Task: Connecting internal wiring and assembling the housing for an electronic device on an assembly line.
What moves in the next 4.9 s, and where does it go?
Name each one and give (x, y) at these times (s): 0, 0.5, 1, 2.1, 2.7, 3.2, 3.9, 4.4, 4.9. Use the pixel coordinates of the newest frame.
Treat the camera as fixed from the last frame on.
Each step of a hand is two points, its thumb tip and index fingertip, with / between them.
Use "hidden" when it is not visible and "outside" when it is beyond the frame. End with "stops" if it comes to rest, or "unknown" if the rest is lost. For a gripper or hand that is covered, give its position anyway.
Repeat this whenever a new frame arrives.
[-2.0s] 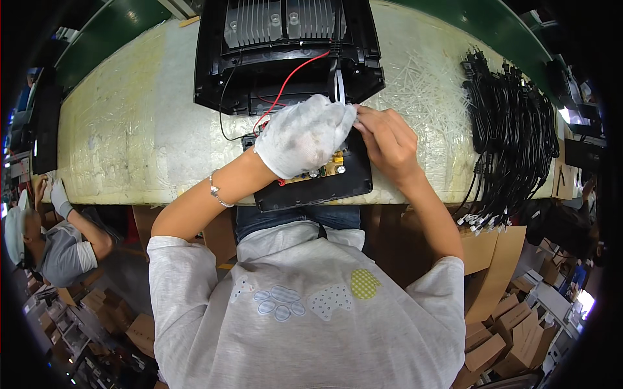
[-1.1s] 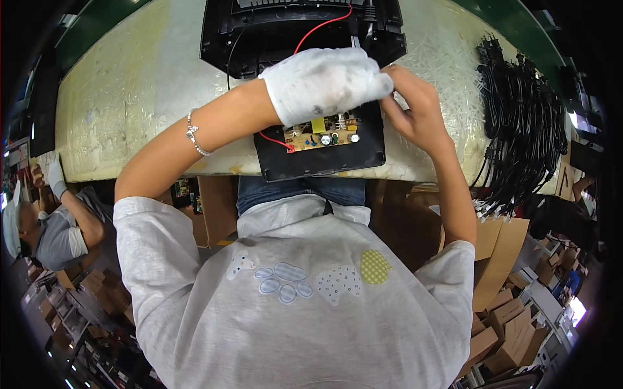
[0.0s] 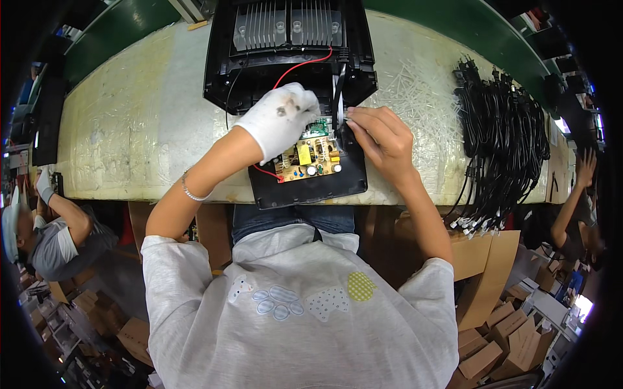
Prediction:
black cover panel with circuit boards: (309, 162) (309, 162) (309, 162) (309, 162) (309, 162) (306, 163) (297, 182) (297, 178) (302, 177)
white zip tie: (338, 117) (343, 116) (348, 115) (356, 119) (362, 107) hidden hidden hidden hidden
red and black wires: (281, 78) (281, 78) (281, 78) (281, 78) (281, 78) (281, 78) (293, 119) (272, 118) (268, 113)
left hand: (313, 117)/(312, 112) (344, 128)/(353, 121) (328, 138)/(351, 121) (338, 124)/(349, 116) (355, 112)/(334, 96) (285, 212)/(283, 196) (284, 230)/(284, 232) (275, 219)/(271, 200) (290, 218)/(296, 217)
right hand: (354, 123)/(353, 116) (352, 126)/(353, 118) (359, 126)/(359, 119) (363, 126)/(362, 122) (367, 128)/(377, 127) (369, 134)/(354, 112) (298, 135)/(290, 127) (282, 114)/(269, 105) (277, 110)/(267, 105)

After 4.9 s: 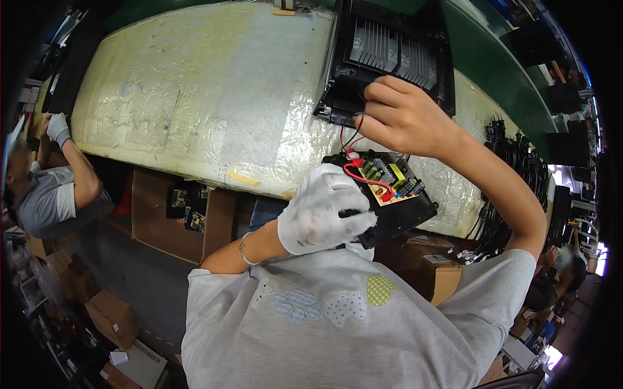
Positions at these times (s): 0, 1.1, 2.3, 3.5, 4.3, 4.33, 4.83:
black device housing with metal heat sinks: (389, 68) (389, 68) (389, 68) (389, 68) (389, 68) (389, 68) (384, 85)
black cover panel with circuit boards: (383, 190) (393, 161) (396, 162) (395, 161) (418, 158) (420, 132) (407, 42)
red and black wires: (358, 124) (382, 114) (376, 104) (372, 120) (395, 113) (395, 113) hidden
left hand: (353, 224)/(370, 223) (360, 160)/(358, 139) (361, 161)/(360, 135) (358, 160)/(363, 144) (368, 142)/(365, 107) (371, 119)/(358, 82) (371, 77)/(370, 16)
right hand: (368, 125)/(366, 118) (399, 120)/(375, 86) (403, 132)/(387, 116) (399, 148)/(385, 132) (456, 182)/(487, 173) (469, 158)/(500, 150) (443, 107)/(455, 67)

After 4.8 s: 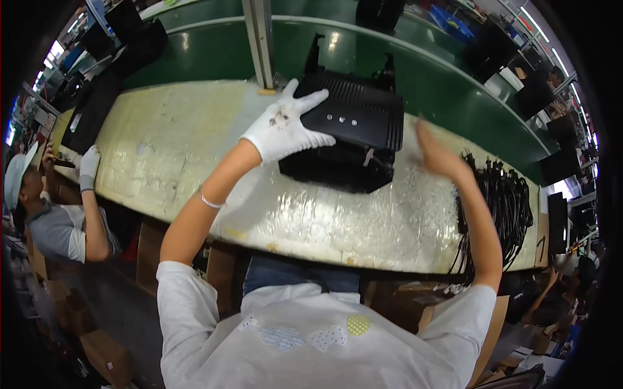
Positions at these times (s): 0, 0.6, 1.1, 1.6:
black device housing with metal heat sinks: (339, 151) (385, 74) (387, 70) (387, 70)
black cover panel with circuit boards: (349, 112) (389, 46) (394, 47) (394, 47)
black device housing with ribbed cover: (90, 115) (90, 115) (90, 115) (138, 166)
left hand: (328, 145)/(326, 93) (379, 52)/(361, 32) (168, 103)/(134, 75) (107, 177)/(108, 172)
right hand: (405, 157)/(412, 118) (412, 101)/(419, 110) (211, 153)/(200, 119) (186, 168)/(186, 158)

